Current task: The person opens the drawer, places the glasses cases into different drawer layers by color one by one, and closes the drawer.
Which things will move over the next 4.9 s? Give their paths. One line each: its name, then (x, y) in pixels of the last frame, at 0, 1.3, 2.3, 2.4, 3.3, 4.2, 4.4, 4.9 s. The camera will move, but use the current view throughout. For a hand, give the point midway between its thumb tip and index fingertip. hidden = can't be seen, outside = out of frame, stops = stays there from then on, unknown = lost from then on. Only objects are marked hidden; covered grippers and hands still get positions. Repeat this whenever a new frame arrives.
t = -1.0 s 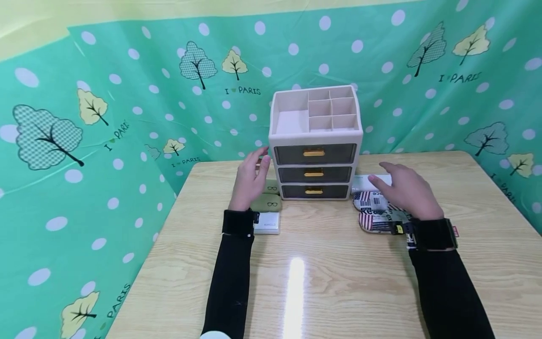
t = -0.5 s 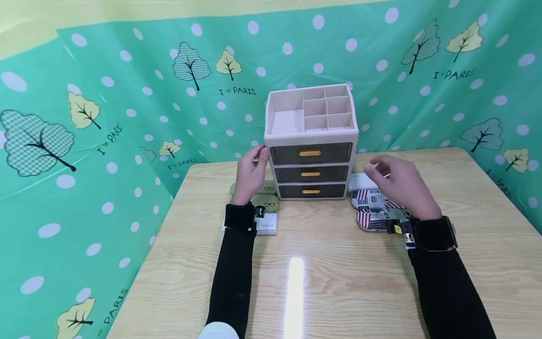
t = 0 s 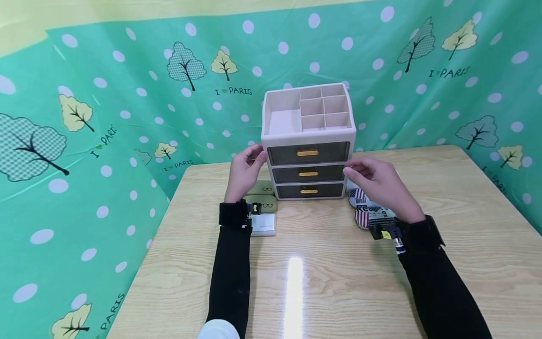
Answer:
translucent gray drawer with gold handle: (308, 153) (308, 153) (308, 153) (308, 153) (310, 158) (311, 162) stops
right hand: (343, 168) (300, 153) (300, 153) (299, 154) (300, 161) (300, 169) (300, 170) (299, 175)

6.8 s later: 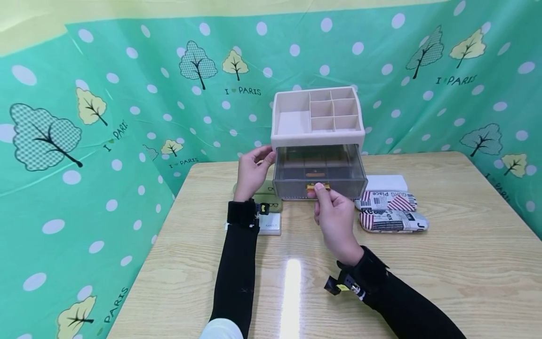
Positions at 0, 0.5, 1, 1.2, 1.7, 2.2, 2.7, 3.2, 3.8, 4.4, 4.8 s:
right hand: (311, 191) (311, 197) (311, 198) (311, 202) (290, 233) (308, 241) (323, 233) (347, 227) (372, 222) (383, 224) (384, 226)

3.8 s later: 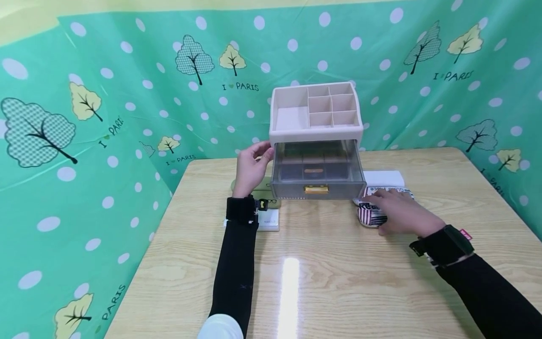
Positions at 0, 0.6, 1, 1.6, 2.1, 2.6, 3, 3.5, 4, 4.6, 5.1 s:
newspaper and flag print glasses case: (390, 216) (391, 216) (389, 218) (390, 205) (396, 178) (401, 150) (388, 129) (345, 128) (313, 141) (312, 154) (316, 168)
right hand: (370, 217) (381, 220) (382, 221) (388, 208) (398, 183) (405, 154) (392, 136) (346, 134) (312, 144) (306, 158) (313, 172)

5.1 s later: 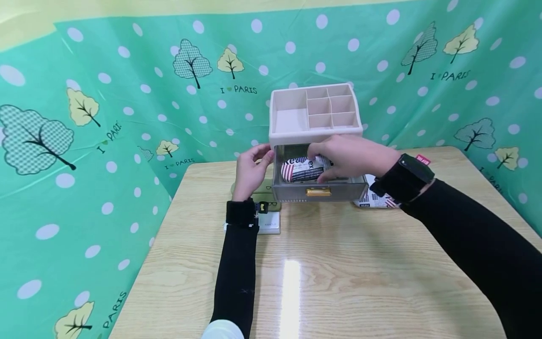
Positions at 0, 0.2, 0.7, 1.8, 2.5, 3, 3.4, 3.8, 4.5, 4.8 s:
newspaper and flag print glasses case: (315, 169) (315, 169) (315, 170) (313, 159) stops
right hand: (312, 174) (314, 176) (321, 178) (322, 164) (323, 162) (324, 160) (332, 149) (356, 127) (379, 137) (381, 149)

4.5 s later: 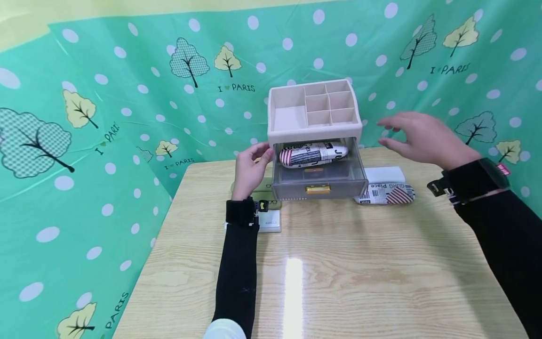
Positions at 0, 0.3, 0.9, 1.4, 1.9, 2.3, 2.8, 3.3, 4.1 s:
newspaper and flag print glasses case: (384, 194) (384, 194) (384, 194) (384, 193) (383, 192) (384, 193) (385, 194) (389, 191) (394, 157)
right hand: (378, 134) (380, 145) (377, 170) (371, 185) (371, 195) (373, 196) (375, 197) (377, 195) (389, 159)

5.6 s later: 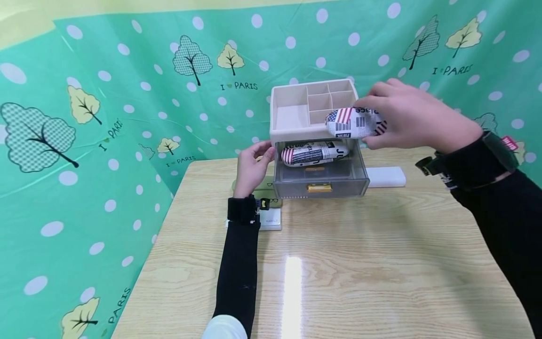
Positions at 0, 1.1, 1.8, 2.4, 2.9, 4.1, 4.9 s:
newspaper and flag print glasses case: (362, 122) (314, 152) (313, 163) (314, 170) (315, 172) (318, 170) (318, 168)
right hand: (358, 124) (308, 154) (305, 167) (305, 172) (314, 174) (322, 174) (312, 185)

